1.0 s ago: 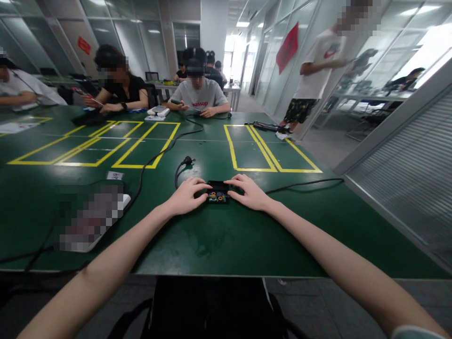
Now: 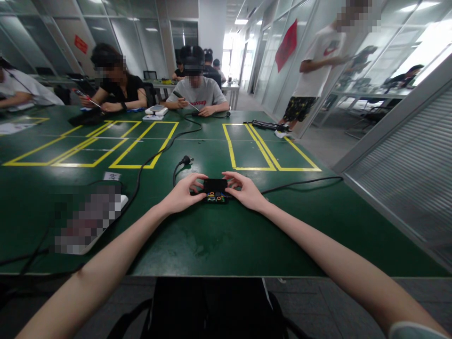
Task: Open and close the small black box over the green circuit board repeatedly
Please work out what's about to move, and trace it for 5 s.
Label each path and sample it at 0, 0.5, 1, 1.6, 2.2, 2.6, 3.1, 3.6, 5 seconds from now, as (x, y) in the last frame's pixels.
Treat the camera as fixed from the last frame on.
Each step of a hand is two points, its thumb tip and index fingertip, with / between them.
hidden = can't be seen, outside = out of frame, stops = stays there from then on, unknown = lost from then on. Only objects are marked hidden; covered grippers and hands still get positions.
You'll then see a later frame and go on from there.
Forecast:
black box with green circuit board and power cord: (215, 199) (215, 199) (215, 200) (216, 201) (217, 199) (218, 200) (224, 199) (222, 195) (292, 164)
black plastic box lid: (215, 186) (215, 190) (215, 195) (216, 197) (217, 194) (218, 195) (224, 195) (222, 191) (291, 161)
left hand: (206, 195)/(208, 180) (203, 197)/(208, 190) (207, 203)/(209, 195) (213, 204)/(214, 197) (215, 200)/(217, 194) (219, 198)/(217, 197) (220, 202)/(228, 191) (217, 199)/(218, 190) (216, 203)/(223, 193)
right hand: (226, 190)/(220, 175) (225, 193)/(222, 190) (221, 205)/(215, 194) (215, 206)/(215, 196) (218, 203)/(216, 193) (221, 193)/(218, 196) (226, 183)/(226, 191) (222, 199)/(226, 194) (286, 167)/(292, 163)

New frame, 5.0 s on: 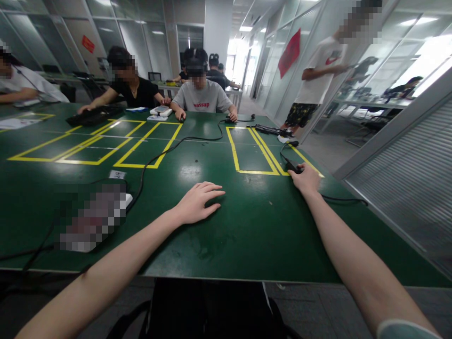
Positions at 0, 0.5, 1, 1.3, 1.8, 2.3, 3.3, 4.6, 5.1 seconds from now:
black box with green circuit board and power cord: (294, 169) (292, 169) (294, 169) (295, 170) (295, 167) (295, 170) (221, 206) (224, 194) (225, 203)
black plastic box lid: (293, 166) (296, 164) hidden hidden hidden hidden (228, 186) stops
left hand: (218, 205)/(225, 196) (219, 205)/(226, 196) (218, 205)/(225, 197) (218, 206)/(225, 198) (218, 207)/(224, 200) (219, 208)/(225, 202) (224, 221)/(228, 196) (212, 193)/(215, 193) (213, 201)/(215, 202)
right hand: (288, 172)/(294, 169) (302, 165)/(301, 166) (289, 170)/(294, 169) (289, 170)/(291, 169) (291, 170)/(294, 166) (289, 171)/(294, 169) (226, 210)/(222, 205) (237, 189)/(240, 196) (234, 197)/(239, 203)

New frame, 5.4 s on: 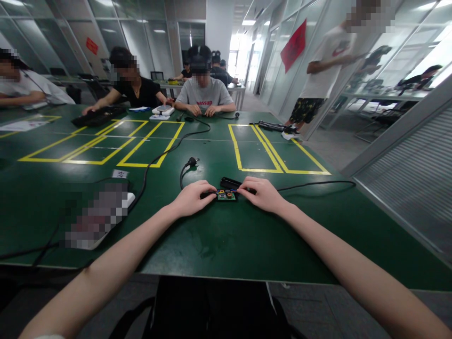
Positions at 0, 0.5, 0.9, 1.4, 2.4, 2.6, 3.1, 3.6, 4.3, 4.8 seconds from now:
black plastic box lid: (231, 184) (231, 184) (231, 184) (231, 184) (225, 187) (224, 188) (224, 195) stops
left hand: (214, 196)/(216, 195) (213, 195)/(215, 195) (213, 196)/(216, 198) (213, 195)/(217, 198) (214, 193)/(218, 181) (214, 194)/(219, 182) (216, 206)/(220, 195) (222, 202)/(224, 192) (222, 194)/(225, 193) (225, 198)/(225, 194)
right hand: (237, 190)/(238, 195) (236, 195)/(235, 195) (237, 196)/(237, 201) (238, 189)/(235, 191) (233, 189)/(230, 184) (233, 189)/(231, 184) (230, 202)/(232, 197) (228, 202)/(223, 193) (228, 204)/(221, 190) (229, 191)/(226, 194)

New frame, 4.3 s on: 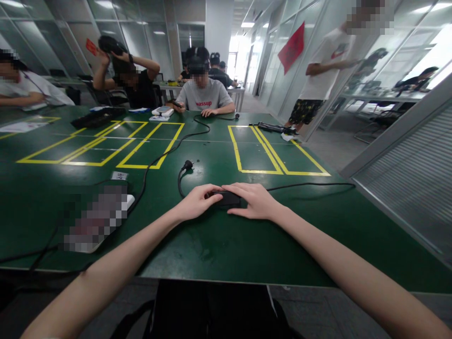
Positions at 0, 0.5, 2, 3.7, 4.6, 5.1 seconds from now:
black box with green circuit board and power cord: (227, 202) (226, 202) (230, 204) hidden (299, 168) (301, 169)
left hand: (222, 196)/(224, 194) (224, 199)/(225, 195) (228, 208)/(228, 197) (221, 203)/(230, 187) stops
right hand: (228, 205)/(221, 191) (229, 192)/(226, 196) (236, 211)/(236, 202) unknown

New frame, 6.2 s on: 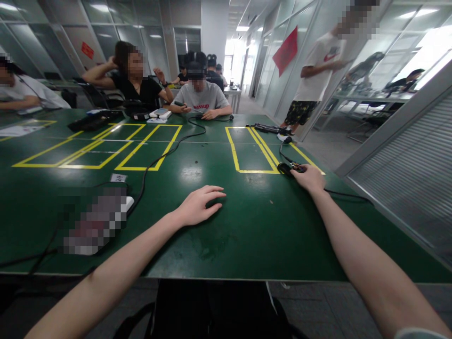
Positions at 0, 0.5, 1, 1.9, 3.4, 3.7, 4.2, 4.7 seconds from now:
black box with green circuit board and power cord: (297, 169) (231, 202) (227, 203) (226, 199) (227, 206) stops
left hand: (220, 205)/(227, 199) (224, 213)/(227, 194) (223, 219)/(226, 194) (216, 203)/(220, 197) (211, 204)/(214, 207) (211, 206)/(216, 206) (215, 204)/(216, 206) (215, 201)/(212, 207)
right hand: (288, 171)/(294, 168) (236, 208)/(228, 199) (231, 207)/(226, 201) (228, 204)/(224, 196) (237, 205)/(242, 208) (237, 202)/(246, 207) (235, 198)/(246, 205) (234, 197)/(242, 204)

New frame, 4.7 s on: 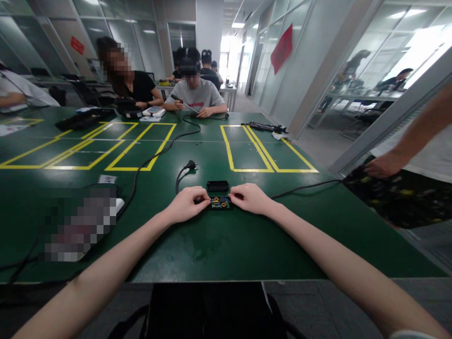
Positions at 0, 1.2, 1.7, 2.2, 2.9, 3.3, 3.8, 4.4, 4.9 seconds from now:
black plastic box lid: (218, 186) (218, 186) (218, 188) (219, 190) (220, 200) stops
left hand: (209, 201)/(206, 207) (204, 191)/(206, 190) (209, 194)/(206, 195) (210, 196)/(211, 191) (211, 210)/(210, 201) (211, 210)/(211, 201) (216, 211)/(215, 200) (219, 211)/(218, 203) (220, 210)/(219, 201)
right hand: (229, 196)/(237, 203) (229, 186)/(231, 187) (227, 190)/(223, 185) (228, 194)/(224, 189) (228, 209)/(224, 198) (227, 212)/(222, 198) (222, 210)/(217, 204) (221, 212)/(221, 207) (222, 210)/(221, 203)

